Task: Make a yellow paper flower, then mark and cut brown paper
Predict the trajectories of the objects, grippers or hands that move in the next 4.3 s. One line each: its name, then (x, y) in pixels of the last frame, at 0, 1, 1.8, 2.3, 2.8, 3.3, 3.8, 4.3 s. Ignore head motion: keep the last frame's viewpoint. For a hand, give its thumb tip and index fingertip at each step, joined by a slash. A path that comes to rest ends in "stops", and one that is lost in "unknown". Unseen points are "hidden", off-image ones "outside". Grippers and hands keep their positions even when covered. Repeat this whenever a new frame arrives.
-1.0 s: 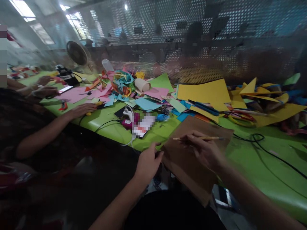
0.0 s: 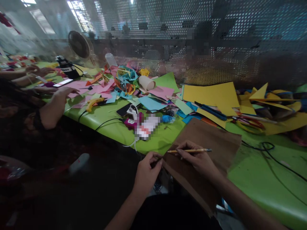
yellow pencil: (190, 151) (199, 143) (202, 136) (201, 135) (202, 133) (204, 129) (207, 124) (209, 122)
left hand: (161, 160)/(162, 159) (163, 160)/(162, 158) (164, 162)/(163, 160) (177, 153)/(182, 143) (183, 159)/(184, 144) (181, 158)/(185, 142) stops
right hand: (177, 150)/(179, 154) (187, 140)/(188, 144) (191, 133)/(190, 136) (192, 132)/(191, 135) (193, 130)/(191, 134) (195, 126)/(194, 129) (198, 121)/(197, 123) (201, 120)/(200, 121)

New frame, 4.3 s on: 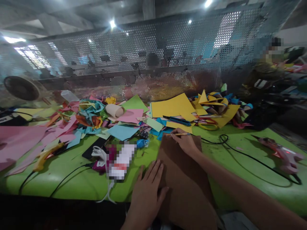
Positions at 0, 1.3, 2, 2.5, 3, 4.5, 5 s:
brown paper sheet: (183, 180) (183, 180) (183, 180) (183, 180) (183, 180) (183, 171) (184, 169)
yellow pencil: (178, 134) (200, 138) (214, 143) (223, 147) (233, 152) (192, 117) (190, 116)
right hand: (171, 134)/(171, 135) (189, 136)/(189, 138) (200, 139)/(200, 141) (207, 142)/(206, 145) (212, 146)/(212, 149) (192, 117)/(193, 113) unknown

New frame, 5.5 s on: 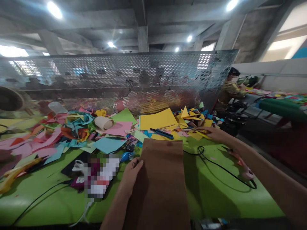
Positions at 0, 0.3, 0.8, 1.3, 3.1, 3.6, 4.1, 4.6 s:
brown paper sheet: (161, 182) (160, 183) (165, 187) (167, 194) (163, 197) (163, 198) (162, 200) (160, 201)
yellow-handled scissors: (198, 130) (210, 153) (198, 153) (200, 158) (204, 179) (206, 180) (210, 182) (209, 184)
left hand: (145, 160)/(145, 161) (143, 161)/(143, 161) (148, 165)/(147, 166) (157, 159)/(156, 155) (153, 160)/(154, 157) (153, 161)/(153, 156) (153, 159)/(153, 157) (153, 162)/(153, 159)
right hand: (205, 134)/(197, 130) (210, 157)/(201, 149) (189, 155)/(192, 146) (189, 157)/(192, 147) (201, 181)/(190, 173) (201, 182)/(194, 181) (204, 187)/(198, 183) (205, 192)/(200, 187)

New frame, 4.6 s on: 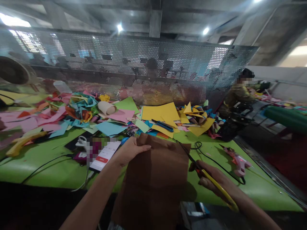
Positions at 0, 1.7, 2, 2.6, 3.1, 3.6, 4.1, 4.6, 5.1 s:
brown paper sheet: (154, 180) (145, 184) (145, 184) (146, 190) (152, 187) (148, 190) (151, 192) stops
yellow-handled scissors: (202, 172) hidden (197, 179) (194, 164) (190, 154) (191, 174) (192, 178) stops
left hand: (152, 147)/(152, 146) (152, 150)/(154, 148) (152, 150)/(153, 148) (157, 160)/(158, 158) (155, 153)/(152, 158) (151, 153)/(148, 157) (152, 154)/(148, 158) (153, 154)/(149, 159) (155, 154)/(151, 158)

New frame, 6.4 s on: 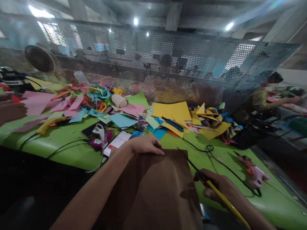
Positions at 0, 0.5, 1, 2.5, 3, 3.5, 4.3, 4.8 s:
brown paper sheet: (153, 192) (149, 193) (157, 175) (170, 140) (159, 142) (163, 168) (167, 188) (166, 188)
yellow-handled scissors: (207, 182) (208, 184) (206, 164) (215, 150) (217, 151) (209, 155) (211, 174) (209, 176)
left hand: (165, 155)/(161, 158) (164, 156)/(161, 159) (163, 141)/(158, 145) (156, 144)/(153, 140) (158, 159)/(152, 154) outside/(181, 219) (174, 155)/(171, 160) (175, 156)/(171, 161)
right hand: (202, 191)/(198, 185) (202, 194)/(199, 186) (196, 167)/(194, 164) (204, 149)/(203, 145) (207, 149)/(206, 145) (196, 159)/(198, 148) (207, 178)/(197, 163) unknown

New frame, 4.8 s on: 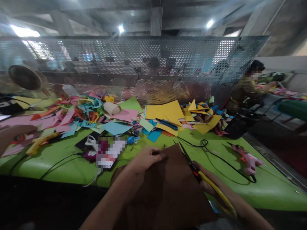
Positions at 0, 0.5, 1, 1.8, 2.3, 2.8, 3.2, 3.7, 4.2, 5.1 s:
brown paper sheet: (163, 190) (162, 191) (162, 192) (152, 194) (148, 192) (159, 182) (163, 184) (162, 171) (161, 173) (154, 174)
yellow-handled scissors: (202, 171) (199, 174) (200, 175) (208, 180) (210, 181) (210, 160) (209, 156) (205, 162) (204, 162) (210, 171)
left hand: (168, 156)/(166, 162) (167, 156)/(166, 162) (167, 157)/(159, 162) (166, 162)/(157, 165) (164, 163)/(154, 165) (155, 143)/(154, 147) (157, 153)/(155, 147) (151, 147)/(150, 142) (152, 149)/(151, 142) (148, 148)/(148, 142)

